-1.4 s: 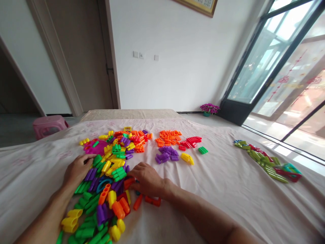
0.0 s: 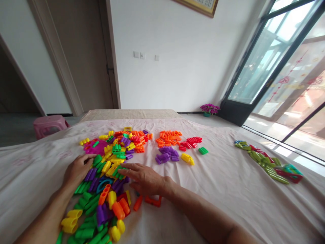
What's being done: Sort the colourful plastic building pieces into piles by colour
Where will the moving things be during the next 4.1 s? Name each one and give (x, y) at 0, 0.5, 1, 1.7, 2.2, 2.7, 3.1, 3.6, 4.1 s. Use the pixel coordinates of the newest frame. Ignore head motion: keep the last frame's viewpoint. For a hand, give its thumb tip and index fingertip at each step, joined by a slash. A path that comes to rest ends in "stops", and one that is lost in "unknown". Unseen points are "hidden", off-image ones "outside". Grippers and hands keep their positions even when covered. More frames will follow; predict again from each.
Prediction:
green tube block: (119, 173) (128, 173) (146, 154) (152, 150) (152, 152) (164, 144) (180, 137) (202, 139) (203, 149)
right hand: (133, 185)/(118, 173) (134, 178)/(127, 177) (148, 154)/(145, 151) (154, 150)/(151, 147) (154, 151)/(150, 148) (166, 142)/(164, 140) (182, 134)/(180, 135) (207, 138)/(204, 136) (209, 147)/(207, 146)

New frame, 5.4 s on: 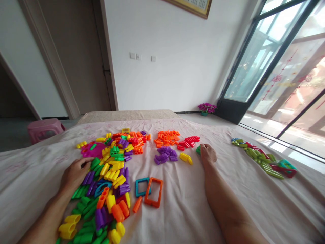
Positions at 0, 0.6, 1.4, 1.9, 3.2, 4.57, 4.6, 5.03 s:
purple tube block: (124, 174) (124, 174) (124, 174) (124, 174) (129, 179) (140, 167) stops
right hand: (203, 145)/(201, 146) (201, 140)/(198, 139) (178, 142)/(175, 140) (139, 179)/(135, 165) (132, 191)/(125, 173) (147, 168)/(142, 168) (147, 168)/(142, 168) (145, 171)/(141, 170)

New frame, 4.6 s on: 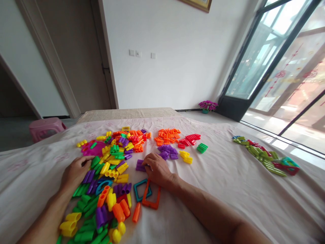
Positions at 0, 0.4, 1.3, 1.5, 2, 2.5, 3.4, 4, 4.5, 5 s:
purple tube block: (141, 165) (141, 165) (144, 164) (144, 164) (144, 164) (144, 164) (144, 161) (152, 153) stops
purple tube block: (126, 188) (126, 188) (128, 186) (129, 186) (130, 187) (132, 189) hidden hidden hidden hidden
right hand: (147, 166)/(142, 166) (146, 169)/(141, 168) (135, 190)/(131, 185) (132, 196)/(123, 184) (140, 173)/(134, 174) (133, 198)/(126, 190) (148, 166)/(144, 158) (140, 174)/(135, 169) (131, 188)/(125, 181) (126, 188)/(121, 181)

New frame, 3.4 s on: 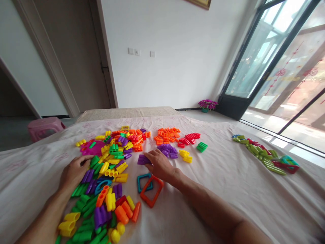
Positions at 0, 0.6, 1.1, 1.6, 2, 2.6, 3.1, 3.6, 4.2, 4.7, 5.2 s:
purple tube block: (144, 160) (152, 152) stops
yellow tube block: (121, 178) (121, 178) (121, 178) (122, 182) (121, 180) (129, 178) (129, 180) (127, 179) (154, 143) (172, 133) (182, 154)
right hand: (148, 165)/(143, 158) (140, 174)/(134, 169) (130, 187)/(124, 180) (126, 188)/(120, 181) (126, 196)/(114, 191) (130, 184)/(124, 176) (128, 186)/(125, 179) (131, 184)/(124, 179) (157, 140)/(154, 141) (174, 135)/(171, 133) (182, 152)/(182, 151)

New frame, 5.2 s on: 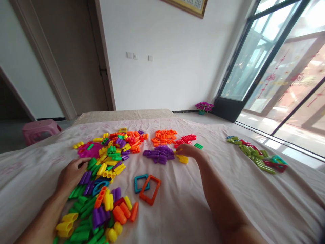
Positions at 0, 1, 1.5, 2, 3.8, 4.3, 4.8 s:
yellow tube block: (119, 169) (129, 163) (133, 160) (178, 154) hidden hidden hidden
right hand: (178, 153)/(178, 152) (114, 183)/(108, 174) (134, 160)/(128, 161) (177, 155)/(175, 151) (159, 137)/(161, 134) (171, 140)/(169, 137) (173, 140)/(170, 139)

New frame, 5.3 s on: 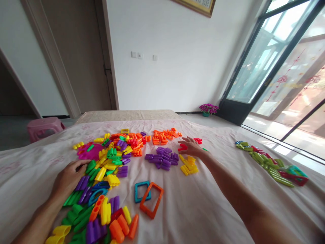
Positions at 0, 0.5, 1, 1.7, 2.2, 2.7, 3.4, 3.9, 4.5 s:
bunch of yellow blocks: (188, 165) (188, 165) (188, 165) (186, 161) (182, 152) (182, 154) (182, 154) (185, 155) (188, 155)
right hand: (180, 152)/(179, 142) (181, 141)/(182, 137) (198, 151)/(198, 149) (181, 166)/(180, 157) (178, 154)/(178, 151) (182, 150)/(181, 150) (182, 149)/(180, 148) (188, 147)/(184, 145) (163, 156)/(159, 155)

